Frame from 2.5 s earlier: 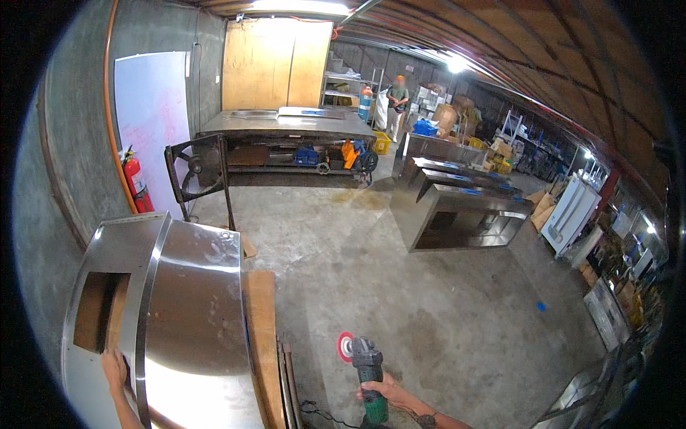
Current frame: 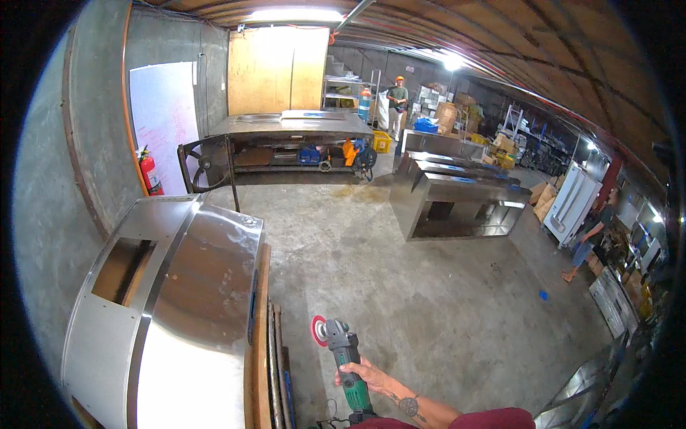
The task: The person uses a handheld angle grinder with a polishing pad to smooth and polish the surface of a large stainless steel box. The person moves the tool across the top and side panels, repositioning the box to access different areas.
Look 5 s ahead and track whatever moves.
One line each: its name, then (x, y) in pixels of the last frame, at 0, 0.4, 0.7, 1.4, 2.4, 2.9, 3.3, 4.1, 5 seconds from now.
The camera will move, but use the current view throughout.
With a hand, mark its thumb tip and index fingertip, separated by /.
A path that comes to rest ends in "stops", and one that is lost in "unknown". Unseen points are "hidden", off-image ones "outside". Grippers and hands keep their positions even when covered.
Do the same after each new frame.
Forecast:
green and gray angle grinder with red pad: (346, 359) (359, 344) (382, 322) (358, 222) (333, 190) (330, 182) (327, 180) (326, 193) (336, 209)
large stainless steel box: (171, 311) (171, 311) (192, 311) (202, 238) (200, 261) (206, 271) (205, 300) stops
right hand: (342, 367)/(340, 367) (358, 358)/(355, 361) (379, 338)/(374, 341) (354, 227)/(353, 229) (335, 190)/(332, 197) (331, 183)/(328, 190) (330, 180)/(324, 187) (319, 180)/(318, 187) (327, 196)/(329, 202)

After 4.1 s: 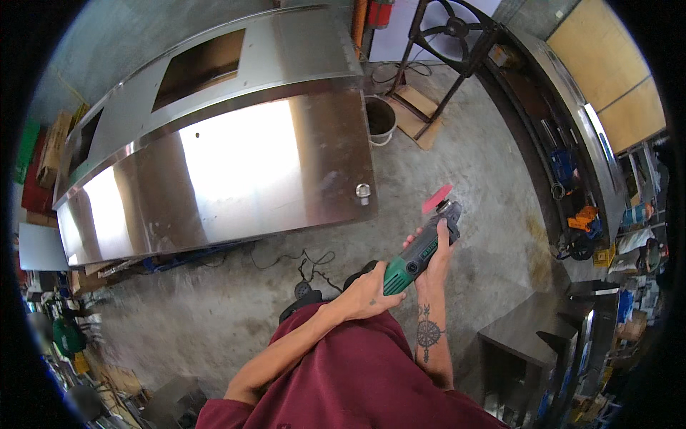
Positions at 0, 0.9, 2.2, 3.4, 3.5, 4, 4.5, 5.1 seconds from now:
green and gray angle grinder with red pad: (423, 245) (406, 271) (392, 247) stops
large stainless steel box: (209, 150) (209, 150) hidden (229, 152) stops
left hand: (401, 298)/(388, 267) (351, 291)/(361, 256) unknown
right hand: (442, 222)/(441, 222) (421, 248)/(428, 249) (387, 239)/(402, 236) (383, 239)/(401, 236) (384, 239)/(401, 237) (382, 241)/(393, 253) stops

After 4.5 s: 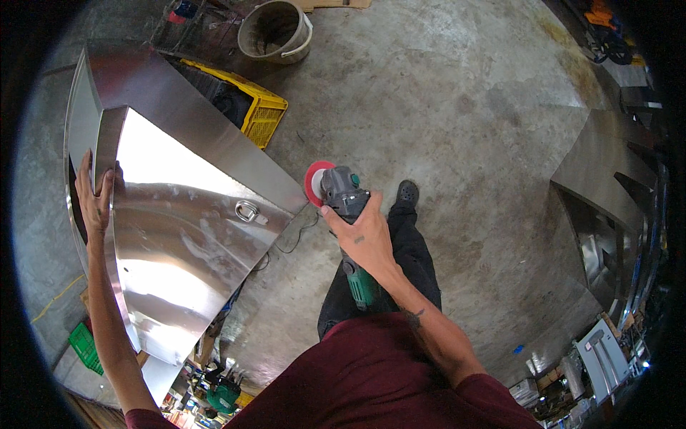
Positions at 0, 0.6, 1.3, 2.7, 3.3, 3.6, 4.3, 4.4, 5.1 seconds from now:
green and gray angle grinder with red pad: (346, 206) (342, 213) (336, 220) (344, 202) (344, 203) (344, 202) (346, 206) (345, 205) (347, 214)
right hand: (325, 210)/(361, 201) (319, 222)/(359, 207) (314, 230)/(354, 211) (324, 212)/(363, 189) (324, 213)/(360, 196) (324, 213)/(359, 199) (325, 214)/(361, 200) (326, 212)/(362, 198) (331, 195)/(354, 197)

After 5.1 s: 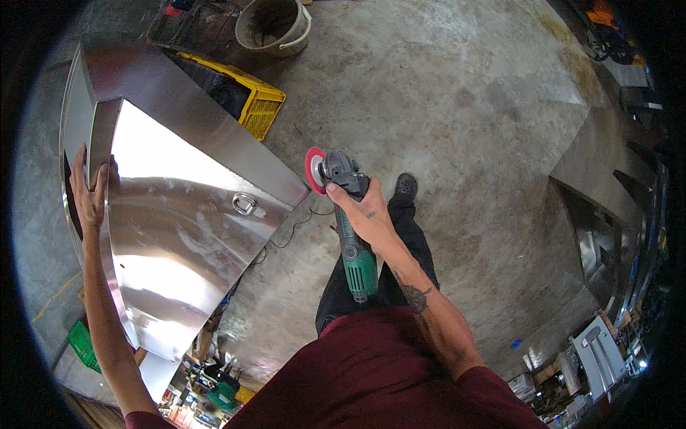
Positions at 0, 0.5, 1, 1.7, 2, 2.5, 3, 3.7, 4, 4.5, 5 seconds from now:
green and gray angle grinder with red pad: (346, 206) (345, 206) (344, 206) (352, 203) (353, 206) (346, 206) (348, 204) (353, 196) (348, 189) (341, 193) (340, 196)
right hand: (330, 187)/(353, 189) (326, 191)/(356, 190) (323, 196)/(355, 189) (330, 190)/(362, 186) (334, 191)/(360, 187) (325, 196)/(354, 190) (325, 193)/(357, 188) (333, 191)/(364, 184) (331, 199)/(364, 180) (324, 207)/(361, 178) (324, 210)/(360, 180)

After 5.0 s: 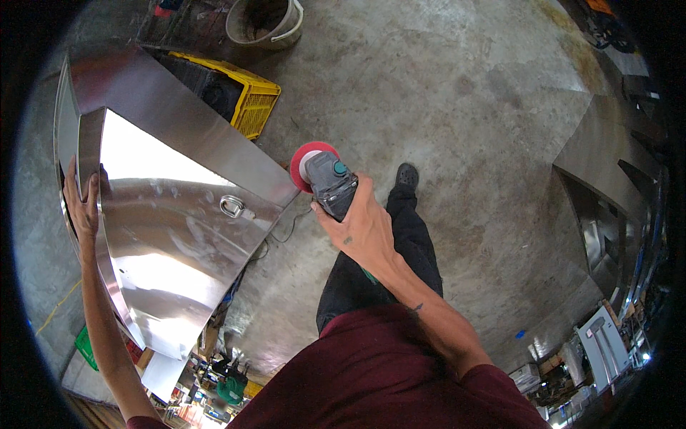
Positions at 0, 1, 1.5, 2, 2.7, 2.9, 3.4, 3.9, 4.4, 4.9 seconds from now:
green and gray angle grinder with red pad: (334, 193) (382, 205) (377, 216) (358, 194) (346, 200) (342, 202) stops
right hand: (318, 209)/(355, 175) (368, 218)/(374, 174) (368, 232)/(368, 195) (332, 222)/(371, 189) (338, 234)/(364, 201) (337, 233)/(361, 196) stops

